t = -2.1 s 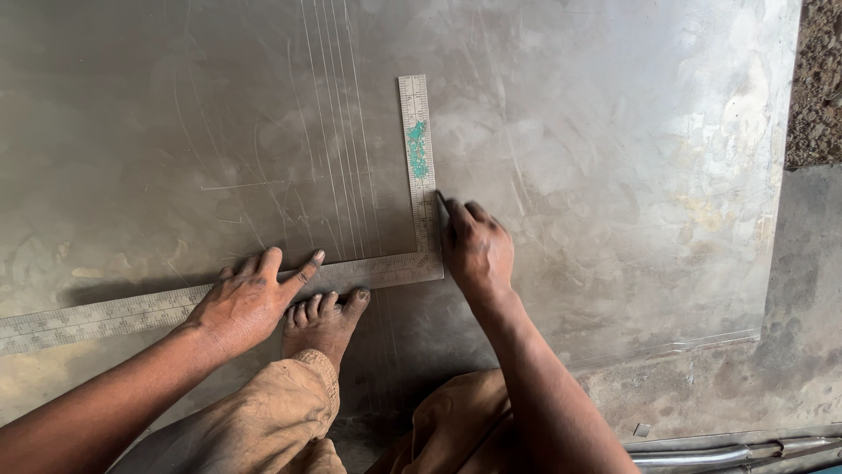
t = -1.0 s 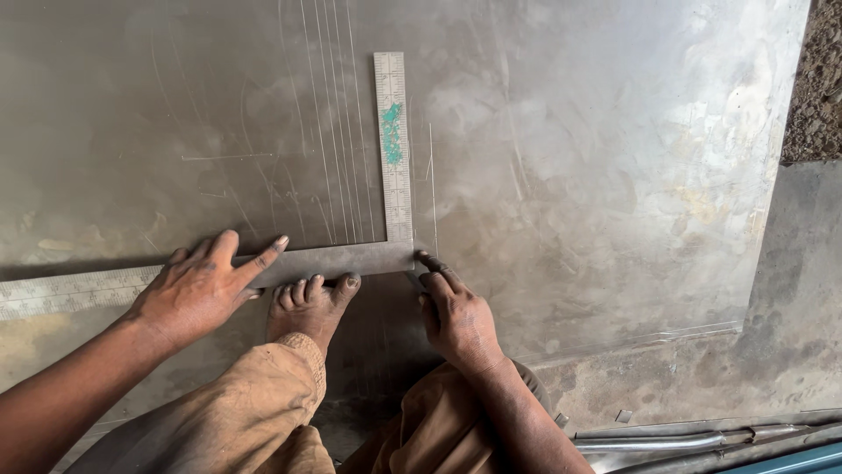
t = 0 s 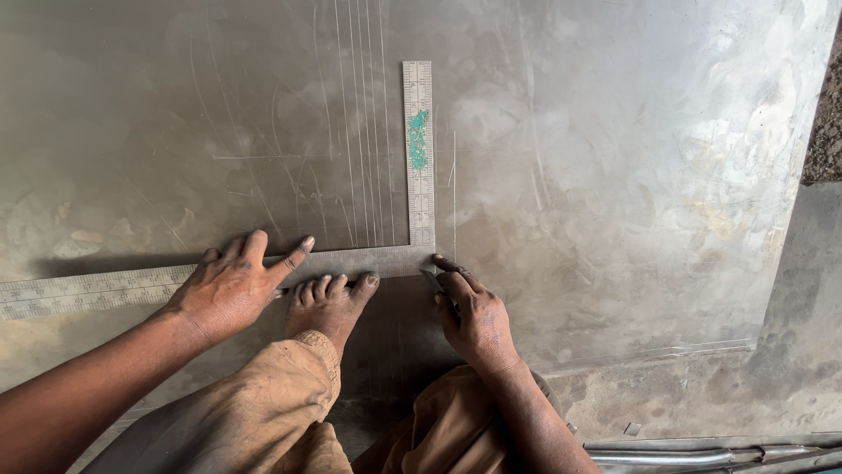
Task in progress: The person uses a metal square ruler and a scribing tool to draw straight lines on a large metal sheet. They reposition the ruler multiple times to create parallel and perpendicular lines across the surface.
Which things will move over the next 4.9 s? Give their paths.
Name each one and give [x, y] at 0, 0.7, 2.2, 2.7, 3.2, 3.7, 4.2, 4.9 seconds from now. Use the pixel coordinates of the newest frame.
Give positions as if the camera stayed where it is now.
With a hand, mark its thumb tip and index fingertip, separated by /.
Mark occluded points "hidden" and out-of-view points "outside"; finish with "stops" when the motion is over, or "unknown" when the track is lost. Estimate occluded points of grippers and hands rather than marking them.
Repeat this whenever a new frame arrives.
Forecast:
metal L-shaped square ruler: [376, 262] [379, 262] [260, 201] [251, 193] [265, 152] [276, 140] [263, 140] [269, 140]
small dark scribing tool: [439, 288] [457, 243] [488, 232] [484, 233] [492, 230] [473, 245] [470, 240] [301, 183]
left hand: [273, 291]/[305, 250] [275, 286]/[308, 248] [176, 265]/[172, 197] [179, 258]/[178, 191] [183, 189]/[209, 121] [192, 181]/[224, 107] stops
right hand: [441, 298]/[440, 281] [459, 258]/[460, 240] [488, 246]/[497, 235] [483, 244]/[495, 232] [491, 232]/[502, 219] [473, 241]/[485, 231] [466, 234]/[479, 226] [290, 181]/[301, 143]

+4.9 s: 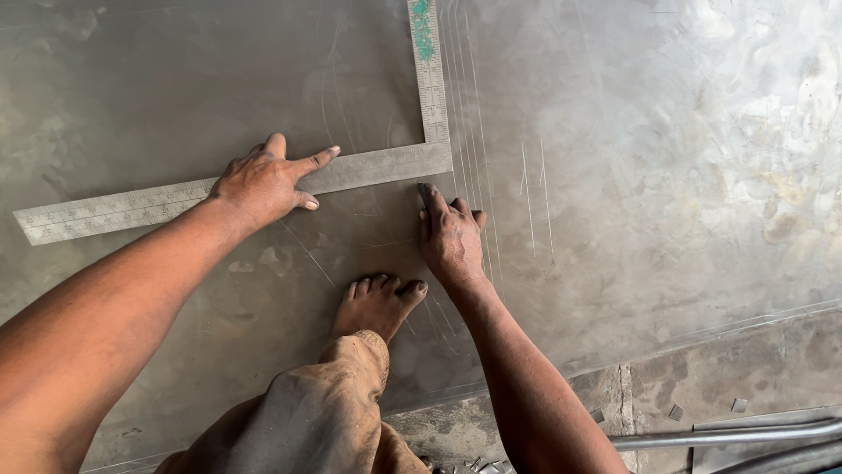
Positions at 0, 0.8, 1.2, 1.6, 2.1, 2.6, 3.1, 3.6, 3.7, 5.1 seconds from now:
metal L-shaped square ruler: [389, 165] [389, 165] [387, 165] [387, 162] [405, 216] [408, 238] stops
small dark scribing tool: [424, 196] [420, 191] [418, 190] [416, 201] [438, 263] [439, 263] [438, 263] [435, 264] [435, 263] [441, 278]
left hand: [329, 210]/[350, 147] [327, 211]/[350, 149] [327, 210]/[349, 148] [325, 207]/[347, 146] [337, 259]/[358, 200] [333, 281]/[356, 230] stops
right hand: [416, 195]/[420, 163] [413, 186]/[415, 148] [417, 198]/[423, 156] [418, 219]/[427, 173] [439, 275]/[439, 248] [439, 277]/[440, 253] [438, 277]/[439, 252] [435, 278]/[438, 254] [434, 279]/[440, 253] [438, 292]/[444, 266]

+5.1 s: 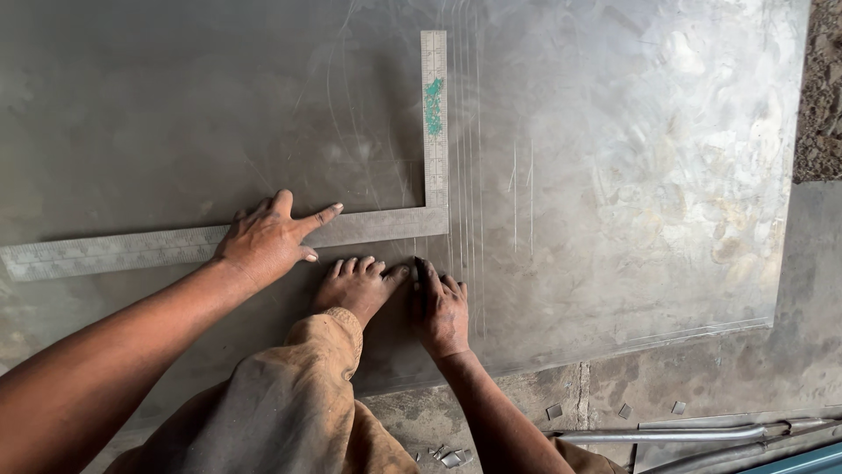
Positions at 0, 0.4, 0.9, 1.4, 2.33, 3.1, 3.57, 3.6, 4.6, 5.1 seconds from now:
metal L-shaped square ruler: [392, 224] [356, 228] [357, 229] [358, 229] [359, 230] [356, 220] [347, 155] stops
small dark scribing tool: [420, 270] [420, 271] [419, 272] [411, 261] [404, 254] [401, 270] [400, 268] [400, 268] [401, 268] [407, 256]
left hand: [317, 261]/[344, 208] [283, 267]/[307, 215] [280, 268]/[305, 217] [281, 268]/[308, 217] [278, 268]/[306, 217] [278, 256]/[301, 207] [278, 187]/[298, 135] stops
right hand: [416, 284]/[424, 258] [419, 283]/[426, 257] [419, 284]/[422, 259] [411, 275]/[414, 249] [402, 271]/[409, 245] [401, 284]/[406, 256] [400, 284]/[403, 256] [399, 284]/[403, 256] [398, 279]/[401, 250] [402, 265]/[405, 236]

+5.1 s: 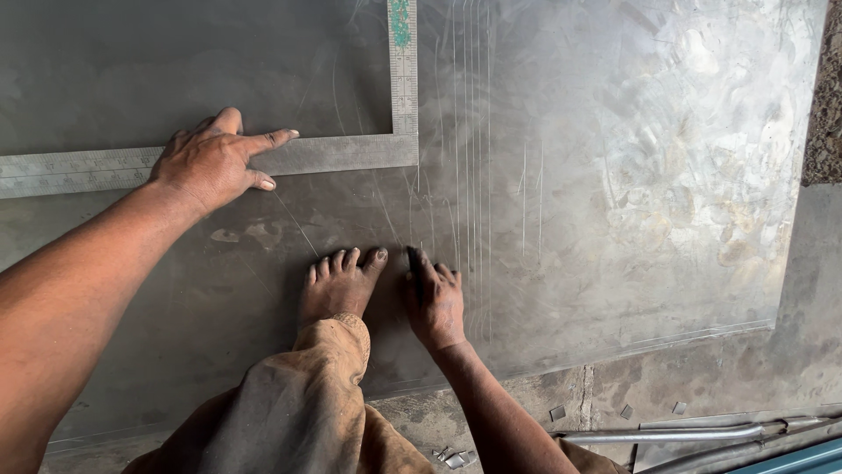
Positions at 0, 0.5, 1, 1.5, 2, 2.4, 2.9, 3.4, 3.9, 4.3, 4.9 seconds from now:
metal L-shaped square ruler: [355, 153] [355, 154] [355, 154] [356, 156] [357, 155] [358, 154] [361, 244] [366, 261] stops
small dark scribing tool: [412, 259] [414, 199] [412, 190] [405, 184] [404, 187] [409, 216] [475, 254] [445, 262] [435, 266] stops
left hand: [285, 190]/[303, 131] [286, 190]/[303, 134] [285, 191]/[303, 135] [284, 193]/[303, 137] [286, 192]/[304, 136] [285, 191]/[303, 135] [282, 284]/[299, 229] [279, 295]/[304, 250] [282, 295]/[308, 250] [279, 296]/[307, 252] [271, 298]/[302, 251]
right hand: [407, 268]/[410, 239] [409, 206]/[415, 178] [407, 196]/[410, 164] [402, 190]/[407, 163] [402, 198]/[411, 165] [412, 233]/[418, 200] [471, 255]/[475, 247] [447, 272]/[445, 263] [438, 277]/[441, 273] stops

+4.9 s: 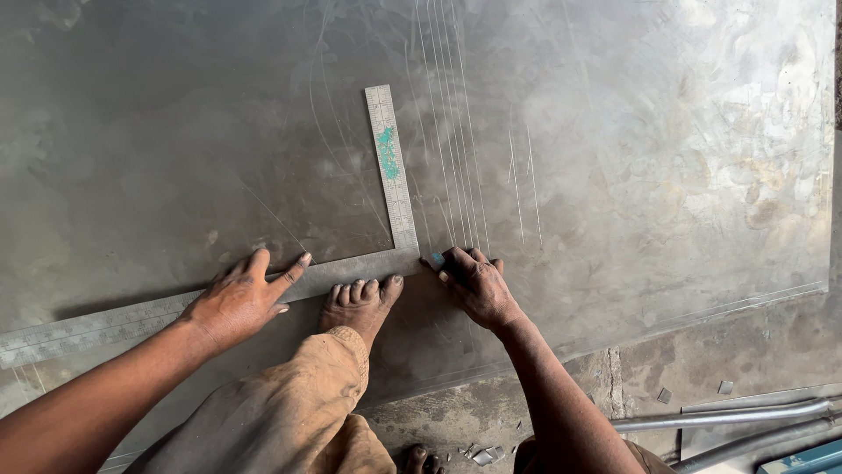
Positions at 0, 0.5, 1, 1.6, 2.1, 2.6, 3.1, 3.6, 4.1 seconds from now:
small dark scribing tool: [437, 262] [455, 238] [409, 149] [449, 253] [418, 285] [416, 283] [424, 255] [396, 164] [422, 259]
right hand: [441, 273]/[442, 266] [454, 250]/[457, 239] [422, 167]/[410, 152] [449, 267]/[449, 252] [423, 294]/[413, 272] [425, 295]/[408, 258] [428, 267]/[425, 249] [401, 175]/[398, 171] [430, 268]/[431, 264]

